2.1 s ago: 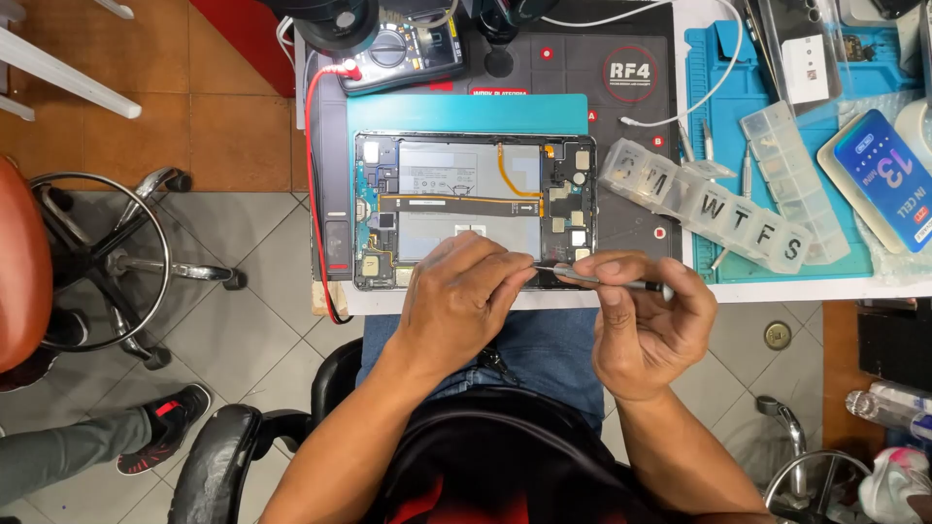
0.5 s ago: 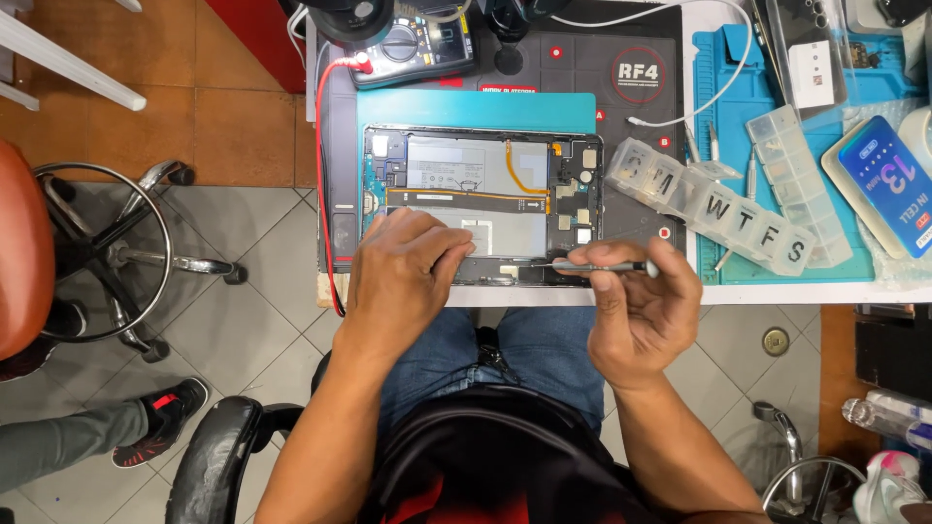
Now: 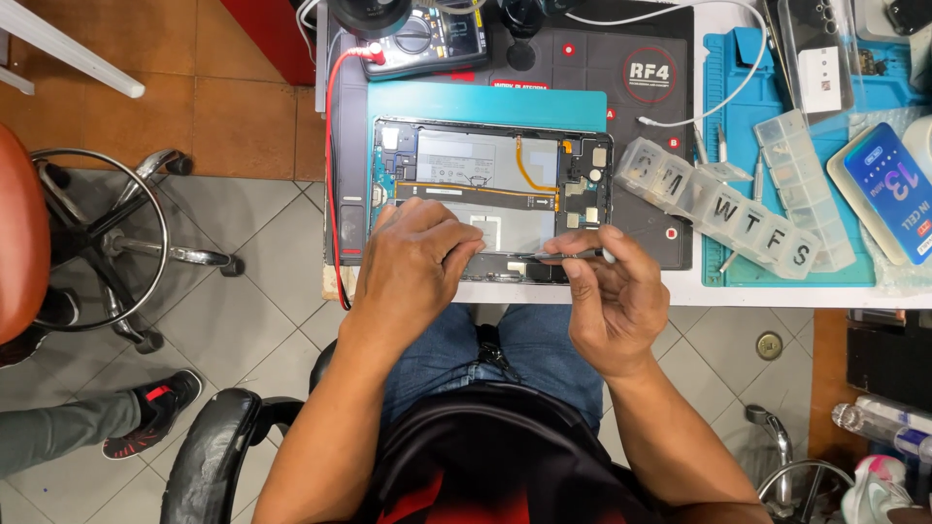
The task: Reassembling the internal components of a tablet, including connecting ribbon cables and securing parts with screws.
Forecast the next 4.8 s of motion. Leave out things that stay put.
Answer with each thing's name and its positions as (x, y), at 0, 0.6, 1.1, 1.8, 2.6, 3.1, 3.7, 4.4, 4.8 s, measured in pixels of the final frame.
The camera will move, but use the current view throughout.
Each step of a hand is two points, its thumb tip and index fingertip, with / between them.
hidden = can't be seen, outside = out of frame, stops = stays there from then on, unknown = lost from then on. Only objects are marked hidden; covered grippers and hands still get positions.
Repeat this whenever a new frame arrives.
silver precision screwdriver: (562, 256) (557, 257) (546, 257) (556, 258) (546, 254) (548, 259) (536, 242) stops
right hand: (578, 262)/(606, 228) (556, 261)/(579, 226) (543, 259)/(553, 227) (538, 252)/(560, 222) (524, 251)/(550, 225) (525, 258)/(551, 228) (525, 252)/(569, 213) stops

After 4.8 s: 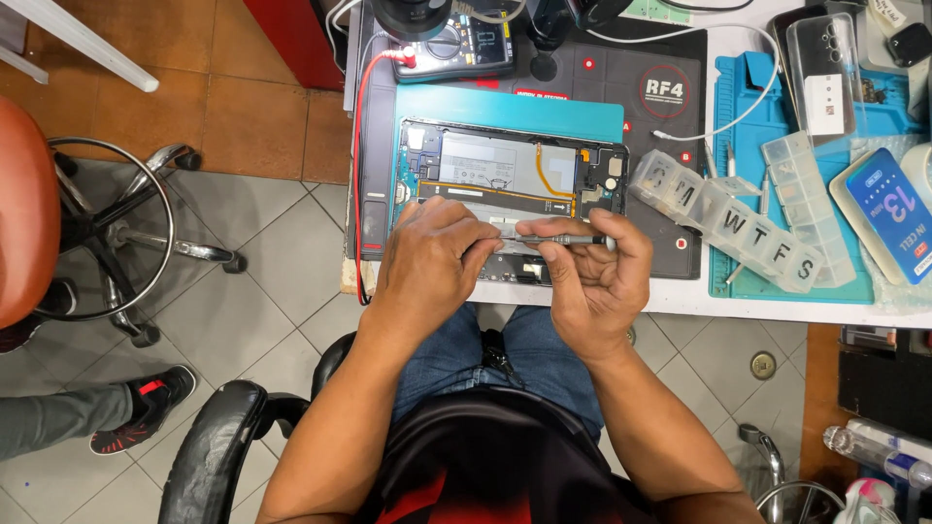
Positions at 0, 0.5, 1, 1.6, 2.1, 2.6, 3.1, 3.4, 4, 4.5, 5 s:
silver precision screwdriver: (562, 239) (574, 250) (544, 253) (521, 256) (521, 256) (522, 252) (516, 253) (510, 255) (616, 262) (577, 235) (555, 235)
right hand: (548, 247)/(594, 214) (561, 259)/(619, 216) (534, 260)/(563, 220) (502, 260)/(504, 219) (507, 256)/(529, 232) (514, 258)/(519, 219) (498, 257)/(513, 229) (492, 263)/(512, 225) (595, 268)/(690, 247) (559, 243)/(625, 207) (544, 243)/(598, 207)

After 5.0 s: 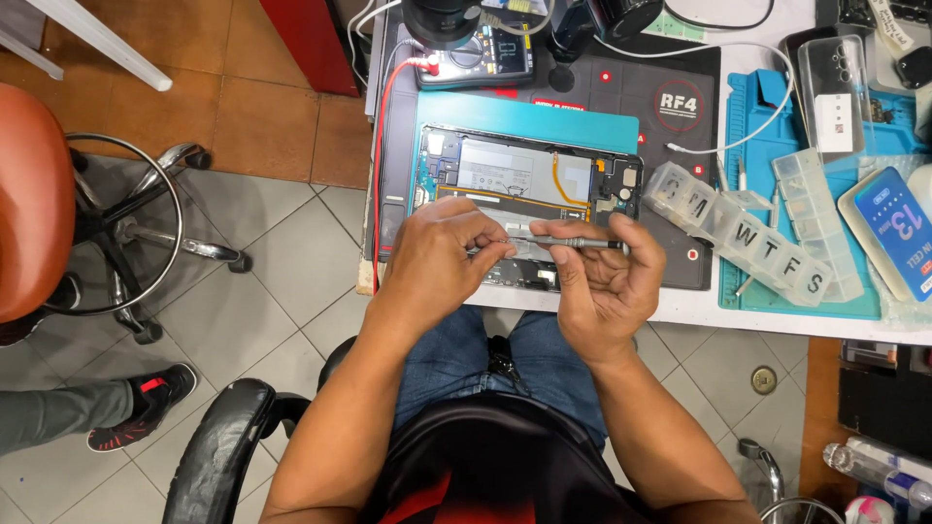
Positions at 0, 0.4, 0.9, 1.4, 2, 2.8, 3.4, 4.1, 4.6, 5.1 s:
silver precision screwdriver: (572, 242) (574, 243) (575, 243) (576, 244) (604, 247) (608, 290) (605, 294) (673, 276) (662, 269) (641, 261)
thin dark metal tweezers: (475, 250) (476, 250) (474, 249) (475, 250) (474, 249) (476, 249) (475, 249) (370, 203) (410, 222) (408, 225)
left hand: (507, 246)/(502, 244) (507, 246)/(502, 242) (505, 245)/(502, 243) (505, 246)/(503, 243) (506, 245)/(502, 245) (503, 246)/(502, 250) (503, 246)/(504, 248) (399, 199)/(380, 192) (462, 211)/(443, 210) (462, 214)/(446, 213)
right hand: (561, 250)/(617, 216) (561, 250)/(615, 216) (562, 249)/(616, 216) (563, 250)/(618, 217) (590, 255)/(661, 221) (599, 296)/(652, 259) (600, 300)/(653, 264) (664, 281)/(746, 251) (653, 275)/(726, 241) (633, 265)/(686, 227)

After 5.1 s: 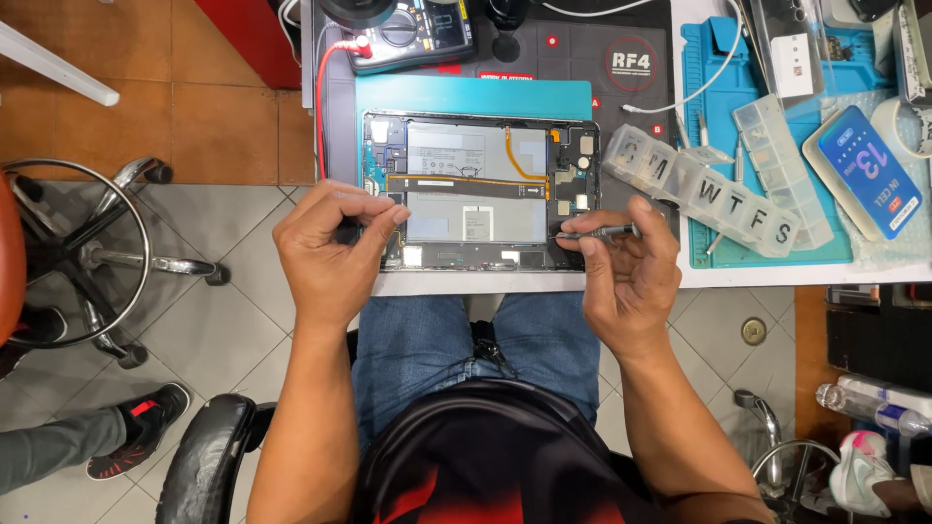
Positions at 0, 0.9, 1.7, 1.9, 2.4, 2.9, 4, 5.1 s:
silver precision screwdriver: (600, 233) (585, 232) (587, 229) (596, 233) (582, 228) (591, 233) (640, 270) (635, 210)
thin dark metal tweezers: (354, 223) (353, 226) (322, 217) (310, 216) (329, 218) (337, 222) (547, 268) (390, 255)
left hand: (410, 205)/(392, 205) (408, 205)/(394, 207) (369, 201)/(352, 201) (359, 199)/(343, 202) (376, 204)/(356, 204) (386, 207)/(368, 206) (573, 259)/(561, 268) (433, 221)/(420, 235)
right hand: (594, 238)/(640, 193) (562, 233)/(599, 200) (575, 233)/(600, 194) (565, 231)/(604, 207) (564, 231)/(594, 192) (565, 238)/(607, 202) (634, 277)/(718, 243) (671, 212)/(687, 208)

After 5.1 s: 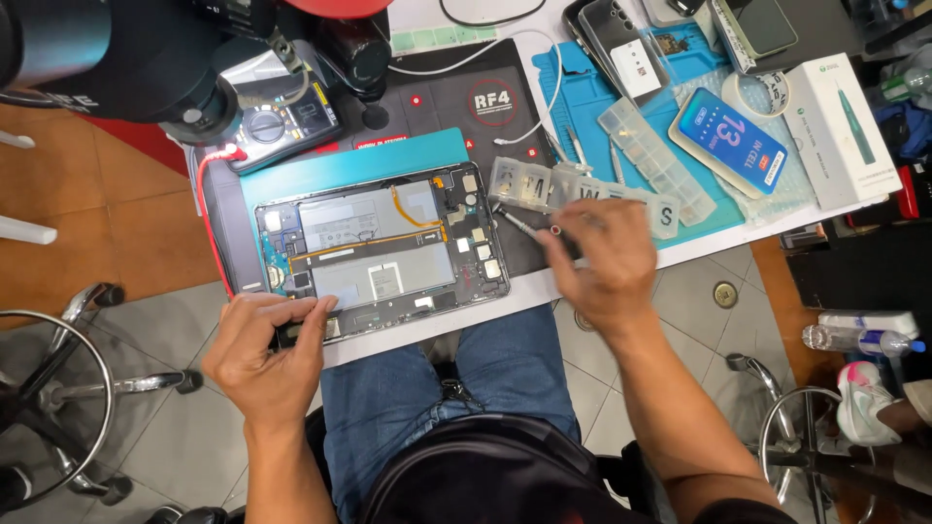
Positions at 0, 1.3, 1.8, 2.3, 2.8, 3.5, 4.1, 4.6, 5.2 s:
clear pill organizer with weekday letters: (582, 196) (598, 137) (608, 147) (433, 135) stops
dark-handled precision screwdriver: (617, 169) (617, 169) (617, 169) (617, 169) (617, 169) (617, 169) (630, 195) (529, 321) (455, 301)
thin dark metal tweezers: (288, 333) (290, 336) (288, 333) (278, 338) (285, 335) (292, 331) (288, 337) (356, 326) (363, 318)
left hand: (326, 290)/(314, 307) (329, 298)/(312, 314) (328, 294)/(314, 310) (318, 297)/(305, 317) (328, 296)/(310, 310) (336, 289)/(319, 308) (328, 296)/(314, 311) (388, 288)/(373, 302) (383, 285)/(376, 297)
right hand: (544, 225)/(554, 219) (596, 173)/(615, 135) (623, 199)/(654, 151) (470, 156)/(450, 106) (603, 82)/(591, 75) (638, 166)/(626, 157) (647, 191)/(618, 180) (510, 325)/(513, 311) (459, 304)/(498, 280)

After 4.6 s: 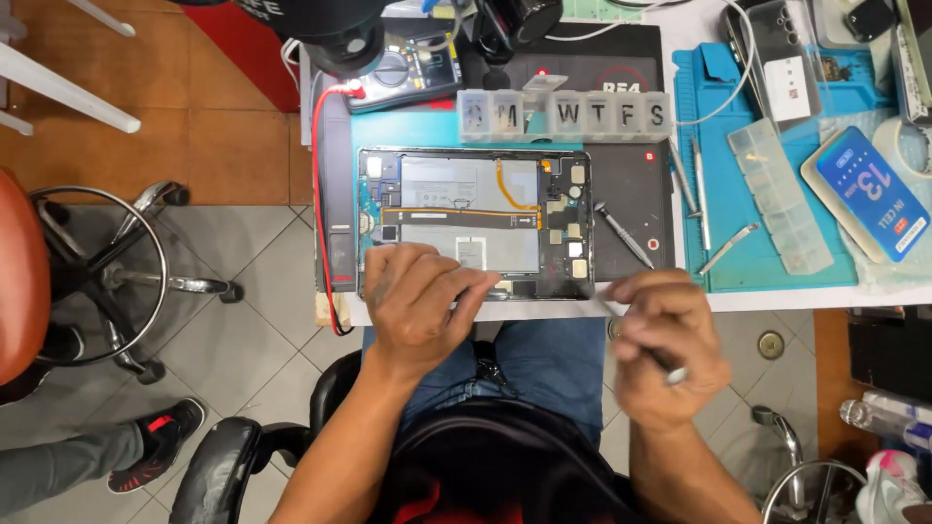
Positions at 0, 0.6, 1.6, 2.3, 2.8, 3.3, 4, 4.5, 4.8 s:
dark-handled precision screwdriver: (645, 342) (562, 299) (569, 289) (576, 285) (608, 302) (587, 307) (581, 312) (582, 312) (578, 303)
thin dark metal tweezers: (457, 297) (465, 291) (464, 290) (464, 291) (462, 285) (459, 283) (456, 278) stops
right hand: (620, 340)/(626, 325) (560, 301)/(619, 290) (567, 294)/(624, 279) (572, 291)/(629, 273) (610, 305)/(654, 283) (576, 307)/(602, 289) (556, 309)/(573, 285) (545, 302)/(580, 275) (543, 303)/(582, 282)

